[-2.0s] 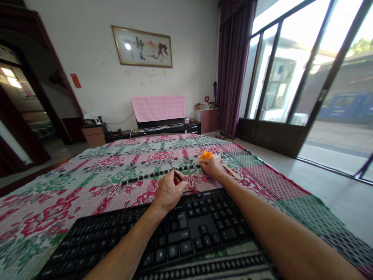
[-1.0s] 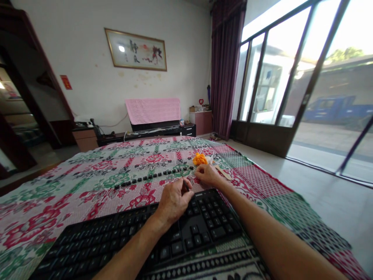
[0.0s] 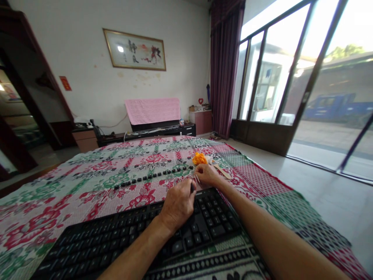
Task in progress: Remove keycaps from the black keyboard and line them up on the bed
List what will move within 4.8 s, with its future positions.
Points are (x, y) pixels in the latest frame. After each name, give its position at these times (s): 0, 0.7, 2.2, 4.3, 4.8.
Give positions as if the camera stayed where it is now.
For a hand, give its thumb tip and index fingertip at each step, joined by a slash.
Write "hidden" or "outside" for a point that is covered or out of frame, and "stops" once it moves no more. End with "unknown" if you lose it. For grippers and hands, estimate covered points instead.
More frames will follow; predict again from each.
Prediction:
black keycap puller: (192, 187) (171, 177) (166, 175) (169, 178) (169, 174)
black keycap: hidden (181, 189) (194, 165) stops
left hand: (193, 192)/(196, 191) (178, 182)/(177, 180) (175, 180)/(173, 178) (177, 182)/(176, 180) (177, 179)/(175, 177)
right hand: (196, 174)/(196, 176) (187, 190)/(181, 188) (197, 164)/(195, 165) (198, 163)/(196, 166) (201, 166)/(200, 170)

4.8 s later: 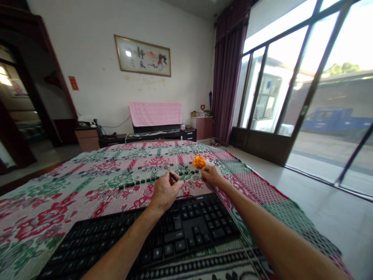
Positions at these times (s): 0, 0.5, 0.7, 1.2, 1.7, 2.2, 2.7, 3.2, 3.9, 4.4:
black keycap puller: (173, 177) (154, 177) (150, 175) (172, 183) (165, 185) (187, 189) (184, 188) (176, 189) (193, 190) (196, 191)
left hand: (181, 183)/(179, 180) (164, 184)/(160, 180) (162, 183)/(158, 179) (181, 189)/(178, 185) (175, 192)/(173, 188) (196, 196)/(194, 191) (193, 195)/(191, 190) (186, 195)/(184, 190) (202, 197)/(201, 194) (202, 198)/(201, 195)
right hand: (203, 172)/(201, 175) (200, 182)/(201, 186) (203, 182)/(202, 188) (204, 179)/(201, 183) (189, 181)/(187, 186) (196, 178)/(194, 183) (193, 181)/(195, 183) (196, 176)/(195, 178) (200, 180)/(200, 183) (200, 181)/(200, 184)

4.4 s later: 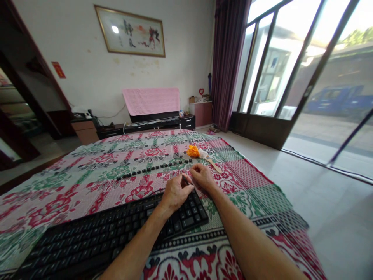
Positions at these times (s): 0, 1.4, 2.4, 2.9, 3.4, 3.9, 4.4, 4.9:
black keycap puller: (186, 180) (184, 175) (183, 179) (189, 179) (181, 173) (181, 172) (194, 172) (196, 166)
black keyboard: (122, 230) (122, 230) (122, 230) (122, 230) (122, 230) (122, 230) (119, 233) (128, 214)
left hand: (191, 186)/(191, 183) (190, 184)/(189, 178) (189, 185)/(191, 182) (192, 186)/(198, 188) (186, 180)/(187, 183) (183, 189)/(185, 185) (168, 247)/(172, 190) (169, 225)/(173, 181)
right hand: (192, 170)/(192, 172) (191, 171)/(190, 173) (191, 171)/(190, 173) (191, 171)/(191, 173) (183, 173)/(180, 174) (181, 177)/(178, 177) (188, 173)/(188, 174) (190, 166)/(190, 169)

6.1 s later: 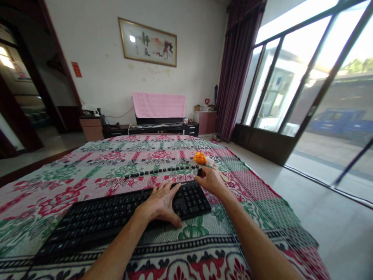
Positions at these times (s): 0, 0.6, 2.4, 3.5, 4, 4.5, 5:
black keycap puller: (200, 173) (201, 175) hidden (197, 160) (193, 161) (198, 159) (205, 161)
left hand: (178, 228)/(180, 184) (179, 229)/(180, 185) (178, 226)/(180, 184) (190, 174)/(187, 170) (188, 173)/(188, 173) (192, 168)/(189, 168) (192, 171)/(193, 170)

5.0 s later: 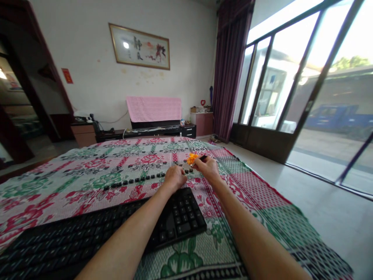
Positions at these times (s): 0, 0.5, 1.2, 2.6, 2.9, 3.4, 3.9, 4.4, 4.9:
black keycap: (186, 172) (194, 175) (195, 176) (193, 176) (192, 176) stops
left hand: (184, 177)/(185, 175) (193, 177)/(193, 174) (194, 178)/(194, 174) (191, 176)/(192, 171) (190, 175)/(192, 173) (189, 176)/(191, 175) (189, 176)/(191, 176) (189, 175)/(191, 176) (179, 184)/(177, 191)

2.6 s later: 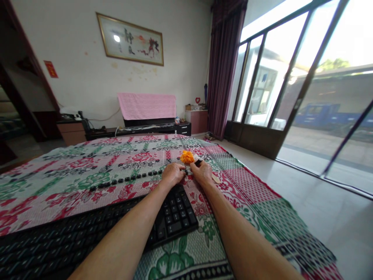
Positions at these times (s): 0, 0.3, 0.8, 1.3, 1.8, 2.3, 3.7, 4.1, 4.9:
black keycap puller: (197, 163) (196, 164) (194, 164) (193, 163) (195, 163) hidden (181, 174) (179, 175) (183, 175)
left hand: (184, 173)/(185, 168) (183, 172)/(185, 170) (182, 173)/(184, 172) (182, 173)/(184, 173) (182, 173)/(184, 174) (171, 182)/(169, 189) (172, 239)/(165, 186) unknown

